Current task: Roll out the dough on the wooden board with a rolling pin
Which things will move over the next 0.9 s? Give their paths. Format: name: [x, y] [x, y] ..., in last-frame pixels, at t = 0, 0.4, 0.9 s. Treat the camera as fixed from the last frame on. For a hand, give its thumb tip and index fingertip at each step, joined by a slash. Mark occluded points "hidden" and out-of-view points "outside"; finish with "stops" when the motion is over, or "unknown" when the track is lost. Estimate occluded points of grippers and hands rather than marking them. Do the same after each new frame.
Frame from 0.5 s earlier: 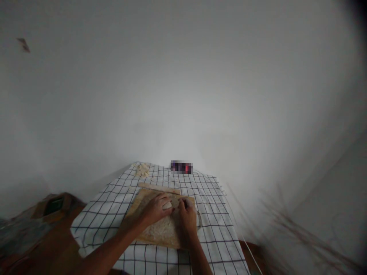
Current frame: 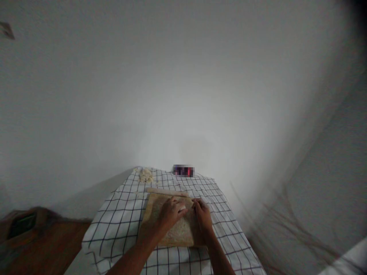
left hand: [185, 211]/[185, 210] [186, 214]/[189, 205] [186, 211]/[193, 204]

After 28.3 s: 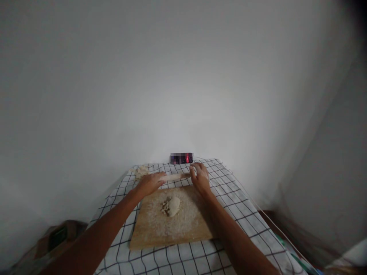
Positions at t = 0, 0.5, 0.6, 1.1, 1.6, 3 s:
wooden rolling pin: [171, 178] [171, 201] [172, 203] [172, 196] [171, 204] [173, 197]
left hand: [163, 182]/[166, 178] [167, 196]/[167, 197] [167, 197]/[168, 191] [164, 190]/[164, 183] [165, 195]/[167, 187] unknown
right hand: [191, 167]/[190, 167] [183, 190]/[184, 193] [185, 192]/[185, 193] [182, 184]/[182, 181] [186, 197]/[185, 198] [187, 187]/[186, 189]

